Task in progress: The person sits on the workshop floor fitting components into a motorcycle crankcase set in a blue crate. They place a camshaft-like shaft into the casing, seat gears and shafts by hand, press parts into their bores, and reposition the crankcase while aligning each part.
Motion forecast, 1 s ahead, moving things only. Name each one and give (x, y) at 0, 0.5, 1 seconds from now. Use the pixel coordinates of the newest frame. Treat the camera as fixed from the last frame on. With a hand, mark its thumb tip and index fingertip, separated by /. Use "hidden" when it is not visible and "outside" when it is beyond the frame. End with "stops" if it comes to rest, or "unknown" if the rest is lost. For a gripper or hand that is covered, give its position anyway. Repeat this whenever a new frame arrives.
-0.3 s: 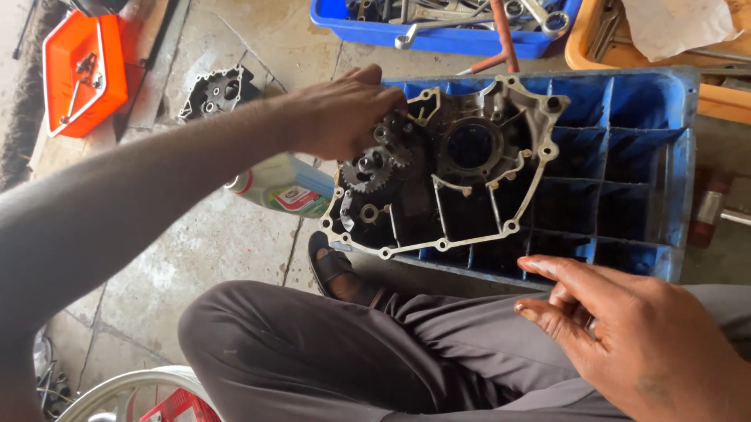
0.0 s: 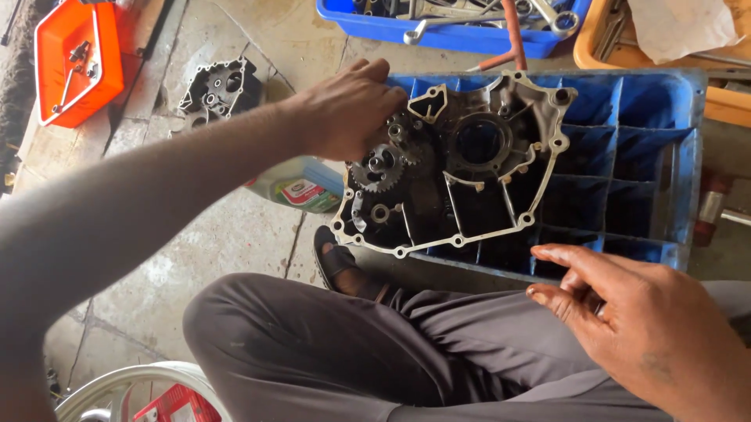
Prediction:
motorcycle crankcase half with gears: (449, 165) (448, 168) (432, 171)
left hand: (388, 135)/(391, 113) (412, 143)/(409, 102) (408, 136)/(413, 104)
right hand: (529, 303)/(538, 253) (446, 205)/(454, 162) (424, 137)/(456, 116)

